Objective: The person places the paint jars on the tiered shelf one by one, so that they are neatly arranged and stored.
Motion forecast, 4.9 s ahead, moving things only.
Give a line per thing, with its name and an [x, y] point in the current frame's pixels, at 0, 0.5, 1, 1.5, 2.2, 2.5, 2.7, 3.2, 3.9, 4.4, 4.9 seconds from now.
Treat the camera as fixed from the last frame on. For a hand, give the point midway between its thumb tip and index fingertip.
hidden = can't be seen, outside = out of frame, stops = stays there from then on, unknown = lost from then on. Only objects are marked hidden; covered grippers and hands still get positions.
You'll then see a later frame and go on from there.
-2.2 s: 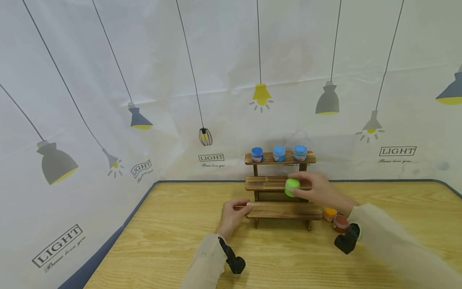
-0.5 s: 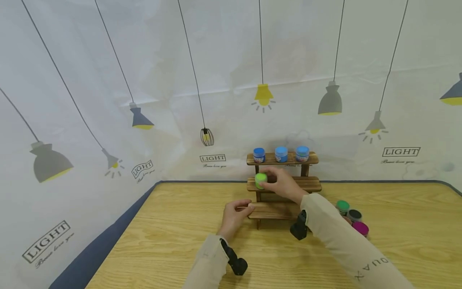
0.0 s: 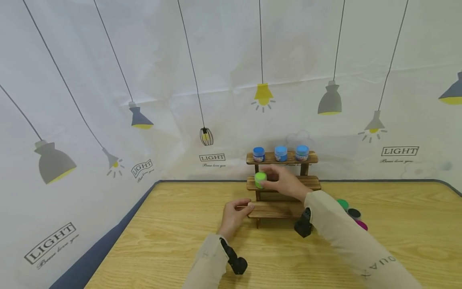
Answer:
magenta paint jar: [362, 226] [362, 226] [362, 226] [362, 226] [358, 230] [359, 230] [359, 231] [363, 231] [371, 222] [371, 221] [373, 216]
right hand: [260, 174] [272, 175] [304, 179] [335, 197] [346, 216] [346, 220] [347, 222] [352, 222] [360, 213] [362, 213] [362, 210]

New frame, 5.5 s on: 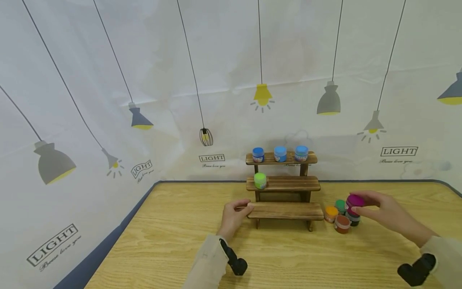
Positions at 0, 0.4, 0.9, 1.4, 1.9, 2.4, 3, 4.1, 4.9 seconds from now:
magenta paint jar: [355, 205] [333, 200] [308, 194] [290, 181] [284, 180] [283, 179] [283, 178] [282, 182] [282, 182]
right hand: [346, 197] [326, 194] [302, 189] [286, 177] [280, 175] [279, 175] [281, 174] [319, 186] [350, 205]

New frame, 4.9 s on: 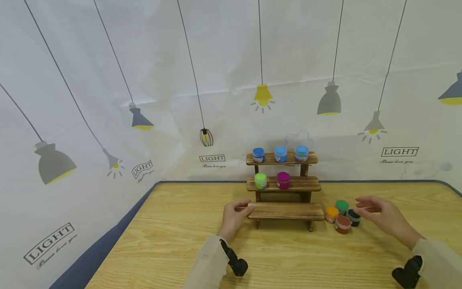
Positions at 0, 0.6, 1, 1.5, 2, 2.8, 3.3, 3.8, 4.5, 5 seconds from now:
black paint jar: [353, 218] [353, 218] [353, 218] [356, 221] [358, 221] [362, 210] [346, 197] [323, 182] [306, 180] [305, 180]
right hand: [349, 201] [347, 209] [346, 211] [348, 215] [349, 215] [355, 202] [340, 190] [318, 176] [302, 174] [302, 175]

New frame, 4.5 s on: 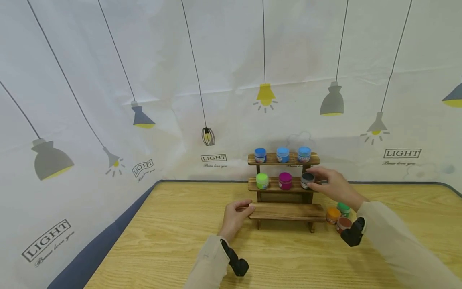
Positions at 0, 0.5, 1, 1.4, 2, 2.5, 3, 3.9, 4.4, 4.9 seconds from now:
reddish brown paint jar: [344, 225] [344, 225] [344, 225] [344, 225] [344, 225] [344, 225] [345, 226] [352, 227] stops
right hand: [304, 175] [304, 176] [305, 175] [317, 177] [334, 193] [337, 210] [336, 219] [343, 220] stops

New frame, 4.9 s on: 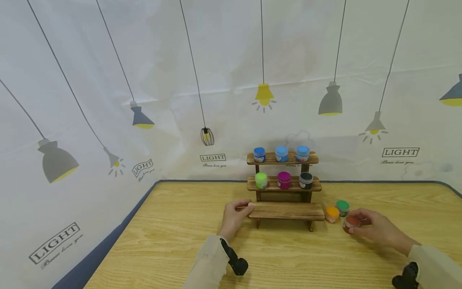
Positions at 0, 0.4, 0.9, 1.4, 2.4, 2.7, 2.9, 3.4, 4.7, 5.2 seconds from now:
reddish brown paint jar: [352, 224] [350, 216] [331, 212] [300, 209] [265, 207] stops
right hand: [342, 218] [340, 211] [323, 207] [294, 205] [261, 202] [260, 203] [260, 204] [260, 204] [304, 202] [331, 192]

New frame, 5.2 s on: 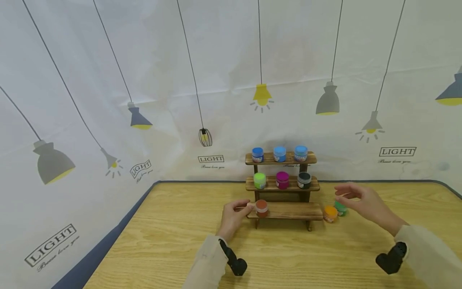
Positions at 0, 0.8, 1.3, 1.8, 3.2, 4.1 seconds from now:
emerald green paint jar: [341, 208] [341, 208] [341, 207] [344, 210] [347, 219] [323, 211]
right hand: [330, 191] [332, 198] [332, 200] [335, 203] [338, 214] [316, 203]

